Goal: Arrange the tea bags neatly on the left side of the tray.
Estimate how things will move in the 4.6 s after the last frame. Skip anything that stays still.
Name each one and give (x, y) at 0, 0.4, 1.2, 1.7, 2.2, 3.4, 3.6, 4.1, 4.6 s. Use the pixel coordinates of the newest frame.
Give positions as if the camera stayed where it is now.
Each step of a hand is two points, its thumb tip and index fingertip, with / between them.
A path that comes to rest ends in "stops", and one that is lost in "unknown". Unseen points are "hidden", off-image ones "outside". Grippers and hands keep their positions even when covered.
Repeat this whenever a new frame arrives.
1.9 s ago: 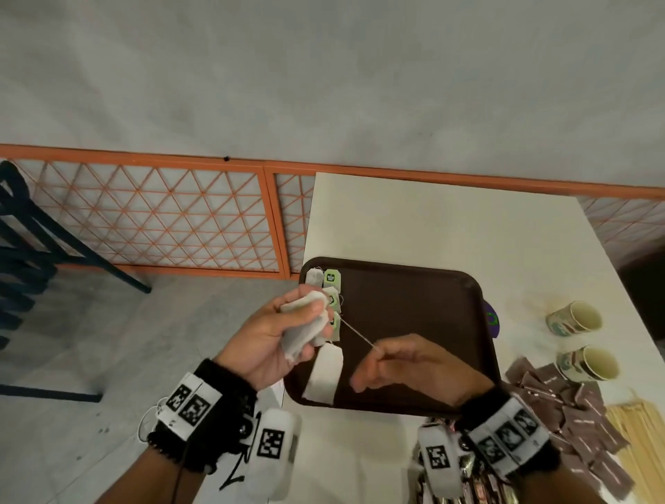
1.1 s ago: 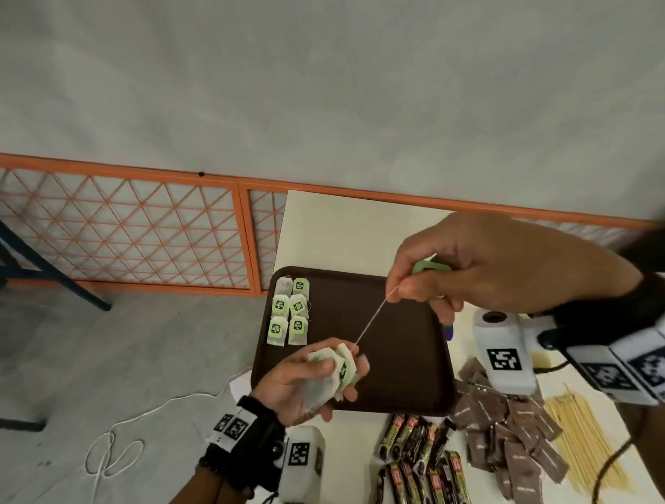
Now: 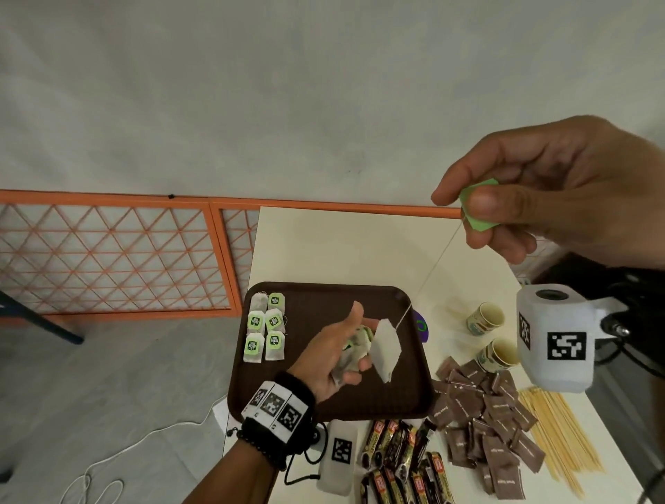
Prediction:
white tea bag with green tag: (384, 350) (388, 387) (346, 416) (372, 398) (329, 343) (249, 374) stops
white tea bag with green tag: hidden hidden hidden hidden hidden hidden hidden (266, 411) (292, 405)
bunch of tea bags: (353, 352) (344, 383) (337, 387) (326, 416) (295, 356) (170, 405) (182, 416) (221, 372) (265, 377)
left hand: (361, 303)/(386, 333) (369, 364)/(375, 371) (315, 323)/(380, 366) (361, 379)/(377, 393) (326, 344)/(330, 356) (197, 389)/(206, 401) (208, 376)/(219, 392) (240, 337)/(254, 348) (293, 336)/(299, 355)
right hand: (473, 199)/(439, 198) (424, 246)/(414, 248) (405, 247)/(392, 246) (438, 258)/(428, 258) (342, 342)/(339, 337) (251, 375)/(264, 367) (242, 375)/(239, 366) (291, 381)/(291, 412) (275, 385)/(271, 361)

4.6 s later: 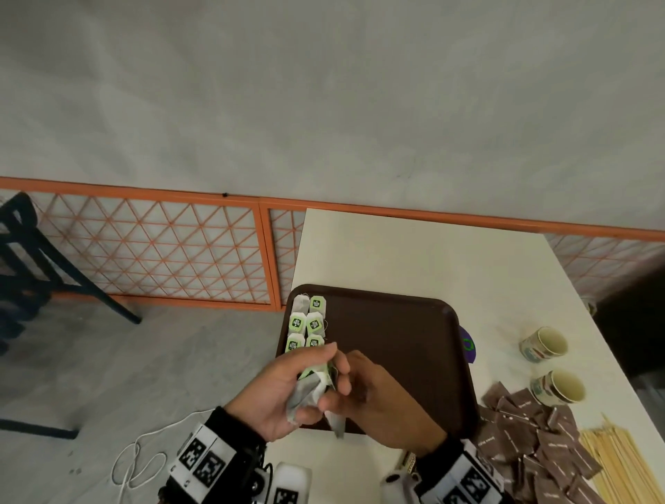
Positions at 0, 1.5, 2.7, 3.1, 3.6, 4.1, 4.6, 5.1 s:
white tea bag with green tag: (336, 421) (441, 379) (328, 398) (311, 393) (305, 375) hidden hidden hidden
white tea bag with green tag: hidden hidden hidden hidden hidden hidden (326, 377) (354, 379)
bunch of tea bags: (311, 390) (350, 375) (295, 392) (286, 389) (236, 381) (269, 385) (307, 371) hidden
left hand: (341, 350)/(346, 370) (384, 377)/(389, 390) (326, 395)/(324, 398) (310, 389)/(309, 390) (255, 367)/(267, 377) (261, 352)/(289, 355) (289, 359)/(326, 359) (302, 359)/(319, 370)
right hand: (318, 397)/(316, 372) (435, 361)/(434, 369) (338, 393)/(333, 390) (320, 392)/(315, 395) (309, 376)/(314, 375) (295, 363)/(303, 372) (310, 389)/(310, 390) (355, 376)/(350, 380)

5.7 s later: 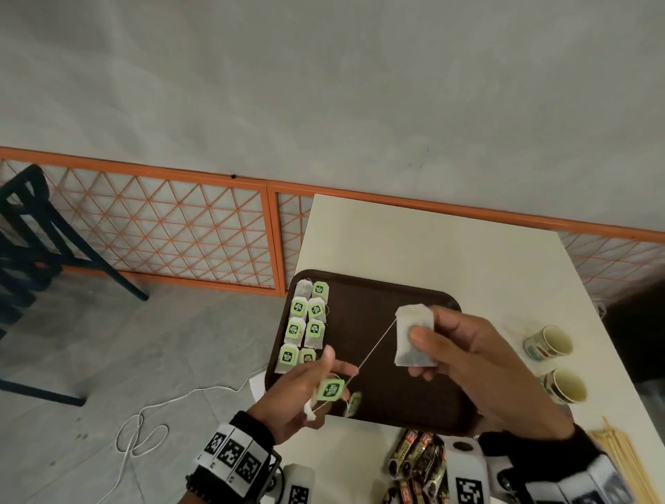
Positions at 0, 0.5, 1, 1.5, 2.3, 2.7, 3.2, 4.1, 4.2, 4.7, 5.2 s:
white tea bag with green tag: (415, 336) (444, 392) (447, 349) (393, 391) (322, 395) (293, 382) (283, 385) (290, 392) (290, 393) (286, 382) (287, 378)
white tea bag with green tag: (316, 401) (319, 376) (367, 414) (333, 421) (287, 449) (276, 435) (263, 419) (265, 407) (265, 406) (266, 400) hidden
left hand: (329, 349)/(355, 371) (339, 322)/(345, 342) (420, 380)/(426, 381) (364, 383)/(370, 387) (312, 396)/(310, 392) (299, 369)/(301, 376) (286, 382)/(292, 388) (292, 386)/(290, 355) (292, 386)/(291, 354) (287, 376)/(285, 369) (257, 361)/(259, 384)
right hand: (414, 327)/(400, 334) (441, 394)/(450, 402) (463, 348)/(451, 354) (395, 389)/(389, 390) (324, 390)/(328, 396) (293, 381)/(290, 375) (292, 383)/(291, 376) (308, 338)/(310, 329) (309, 334)/(311, 328) (304, 359)/(309, 371) (290, 384)/(293, 387)

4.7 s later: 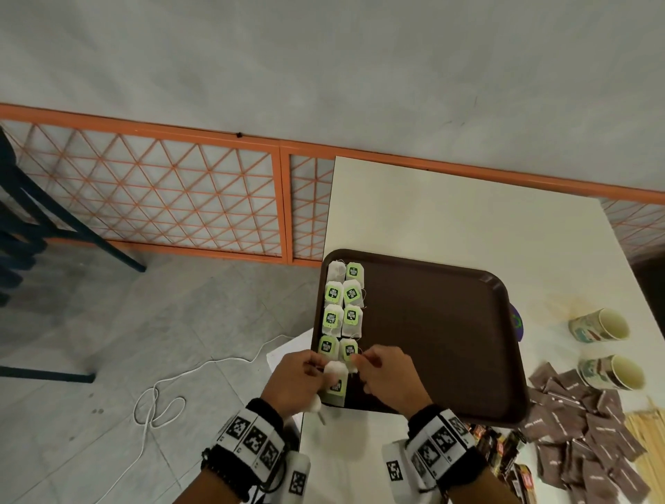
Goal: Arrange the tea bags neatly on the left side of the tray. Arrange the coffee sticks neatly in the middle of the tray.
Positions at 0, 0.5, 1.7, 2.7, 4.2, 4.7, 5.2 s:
white tea bag with green tag: (335, 382) (333, 377) hidden hidden (329, 370) stops
white tea bag with green tag: (314, 403) hidden (332, 382) (382, 382) (347, 377) stops
left hand: (334, 376)/(330, 366) (302, 363)/(305, 385) (333, 371)/(335, 364) (375, 376)/(376, 373) (331, 377)/(343, 359) (333, 372)/(343, 354) (418, 428)/(417, 434)
right hand: (351, 356)/(357, 368) (337, 383)/(339, 385) (360, 404)/(348, 405) (399, 390)/(394, 382) (358, 347)/(366, 354) (354, 349)/(361, 365) (452, 423)/(452, 429)

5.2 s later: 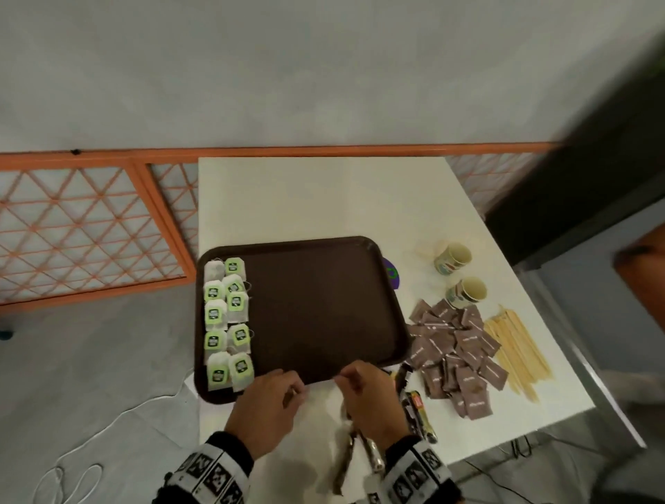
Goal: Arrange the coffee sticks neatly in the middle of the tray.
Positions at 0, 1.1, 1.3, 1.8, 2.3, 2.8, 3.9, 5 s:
bunch of coffee sticks: (387, 442) (419, 448) (415, 444) (413, 431) (413, 425) (424, 416) (275, 340) (264, 304)
left hand: (307, 391)/(305, 397) (380, 439)/(345, 429) (378, 438)/(355, 434) (383, 435)/(386, 442) (381, 433)/(389, 427) (382, 419)/(389, 413) (266, 310)/(277, 319) (283, 299)/(290, 303)
right hand: (340, 377)/(341, 382) (393, 440)/(413, 407) (393, 441)/(403, 410) (386, 423)/(389, 416) (384, 421)/(385, 421) (407, 416)/(407, 421) (293, 347)/(284, 323) (299, 306)/(301, 319)

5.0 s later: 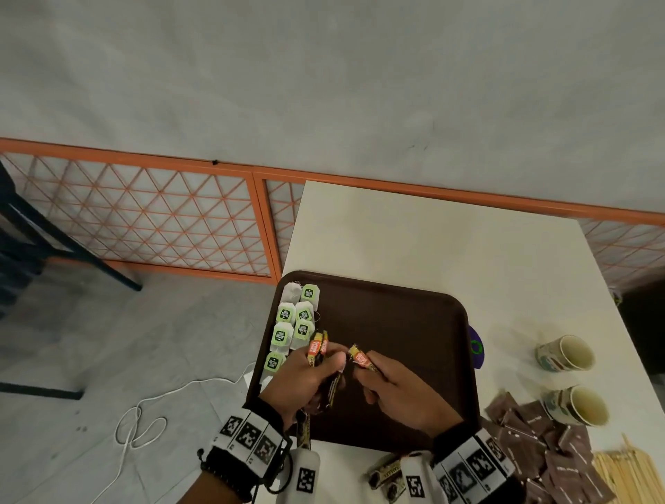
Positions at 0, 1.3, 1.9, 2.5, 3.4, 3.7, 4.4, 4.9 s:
bunch of coffee sticks: (319, 372) (265, 369) (271, 355) (266, 374) (254, 359) (277, 347) (286, 351) (255, 364)
brown and gold coffee stick: (364, 361) (340, 291) stops
brown and gold coffee stick: hidden (305, 362) (302, 334) (349, 322) (343, 299) stops
brown and gold coffee stick: hidden hidden hidden hidden (274, 363) (301, 339) (335, 338) (357, 325)
left hand: (344, 352)/(350, 357) (285, 346)/(288, 352) (288, 323)/(293, 333) (286, 342)/(289, 350) (263, 326)/(270, 339) (289, 316)/(294, 329) (306, 333)/(311, 327) (275, 347)/(279, 341)
right hand: (358, 365)/(357, 379) (347, 294)/(342, 292) (312, 340)/(309, 337) (372, 315)/(378, 308) (319, 307)/(323, 305) (312, 350)/(308, 338) (358, 337)/(350, 339) (376, 318)/(378, 318)

